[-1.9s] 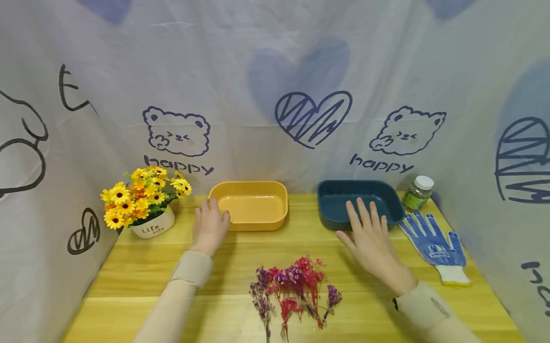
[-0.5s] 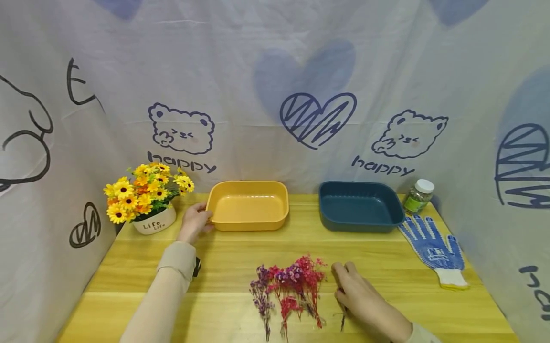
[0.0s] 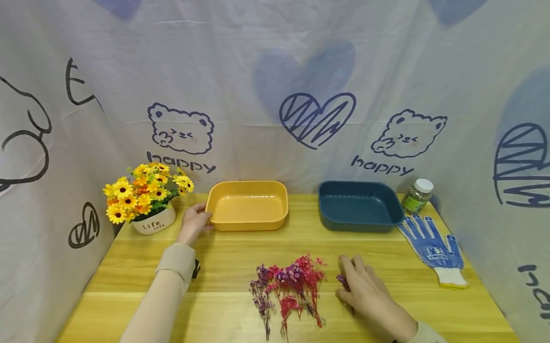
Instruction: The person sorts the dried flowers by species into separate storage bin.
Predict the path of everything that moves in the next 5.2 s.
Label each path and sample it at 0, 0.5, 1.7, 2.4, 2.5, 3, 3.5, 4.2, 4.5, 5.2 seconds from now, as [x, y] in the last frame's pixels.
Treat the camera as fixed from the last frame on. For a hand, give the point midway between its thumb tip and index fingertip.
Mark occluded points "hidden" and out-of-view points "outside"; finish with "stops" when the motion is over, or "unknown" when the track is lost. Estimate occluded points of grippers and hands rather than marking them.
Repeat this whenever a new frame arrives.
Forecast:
small purple dried flower sprig: [344, 284] [348, 255] [293, 192] [262, 193] [258, 194] [242, 193] [232, 196] [225, 218] stops
right hand: [333, 271] [336, 250] [286, 189] [259, 191] [255, 192] [241, 191] [229, 191] [239, 191] [243, 207] [275, 262]

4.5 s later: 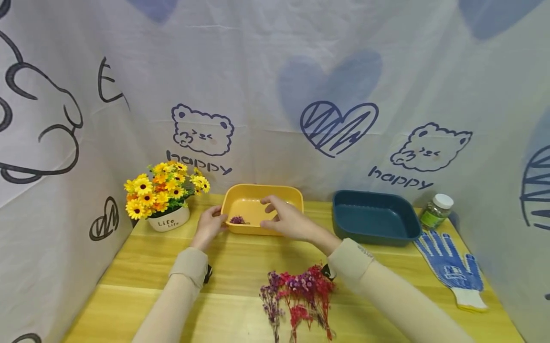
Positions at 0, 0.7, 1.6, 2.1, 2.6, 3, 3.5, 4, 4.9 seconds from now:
branched purple dried flower sprig: [301, 283] [300, 281] [301, 285] [310, 271] [310, 248] [305, 226] [297, 205] [288, 192] [268, 196]
right hand: [259, 211] [288, 268] [301, 282] [306, 268] [304, 242] [298, 216] [290, 196] [282, 184] [262, 192]

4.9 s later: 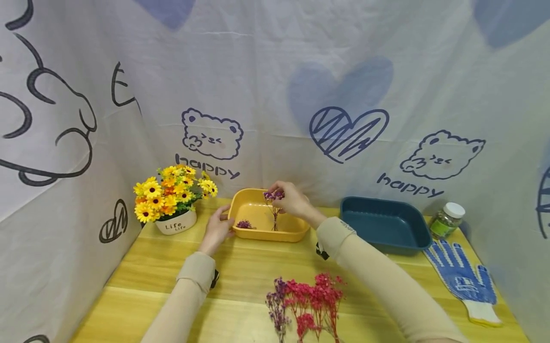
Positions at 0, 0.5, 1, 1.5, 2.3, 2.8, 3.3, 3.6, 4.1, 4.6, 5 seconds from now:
branched purple dried flower sprig: [275, 201] [269, 202] [248, 213] stops
long dark purple dried flower sprig: [278, 304] [278, 304] [278, 304] [278, 304] [278, 304] [280, 320] [274, 321] [268, 312] [272, 270] [288, 221] [289, 200]
right hand: [269, 197] [263, 199] [263, 194] [268, 194] [266, 276] [270, 308] [268, 305] [269, 300] [272, 266] [284, 222] [285, 204]

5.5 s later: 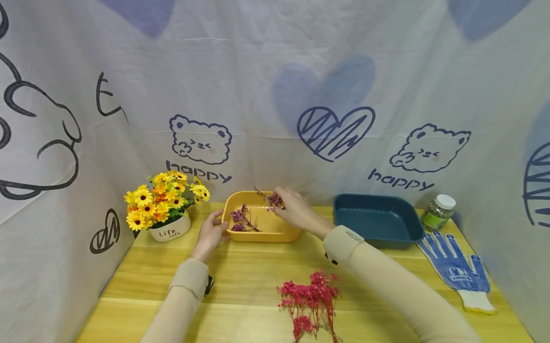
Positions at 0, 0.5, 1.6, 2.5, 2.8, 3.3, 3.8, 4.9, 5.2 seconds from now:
long dark purple dried flower sprig: [272, 200] [273, 201] [276, 221] stops
bunch of red dried flowers: [297, 307] [297, 307] [297, 307] [297, 307] [297, 307] [297, 307] [308, 317] [296, 299] [295, 299]
left hand: [226, 213] [226, 213] [226, 214] [243, 202] [260, 218] [294, 273] [303, 297] [289, 286] [288, 282]
right hand: [271, 202] [273, 204] [278, 201] [363, 180] [392, 193] [406, 215] [409, 227] [407, 227] [405, 227]

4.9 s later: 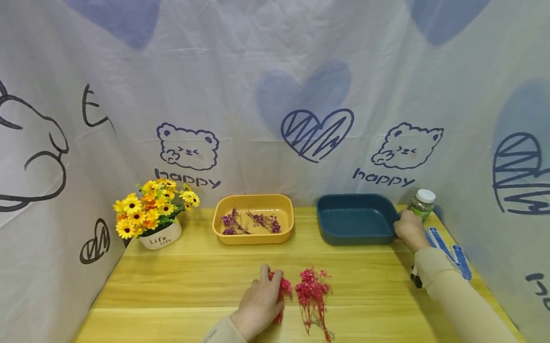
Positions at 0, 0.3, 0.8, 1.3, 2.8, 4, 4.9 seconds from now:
bunch of red dried flowers: [283, 293] [282, 293] [280, 269] [301, 229] [325, 200] [336, 210] [336, 210]
left hand: [280, 285] [279, 281] [280, 257] [302, 214] [321, 193] [321, 199] [320, 223]

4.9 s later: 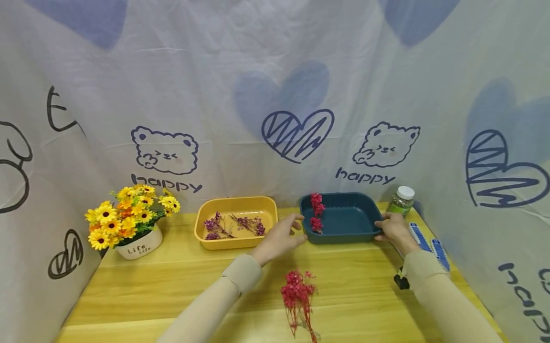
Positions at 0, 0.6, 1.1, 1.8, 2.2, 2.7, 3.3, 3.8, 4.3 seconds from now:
long red dried flower sprig: [302, 292] [306, 296] [307, 314] [318, 282] [307, 251] [306, 243] [322, 220] [328, 208] [334, 208]
left hand: [304, 224] [315, 292] [307, 305] [309, 274] [301, 248] [304, 235] [317, 215] [321, 204] [326, 205]

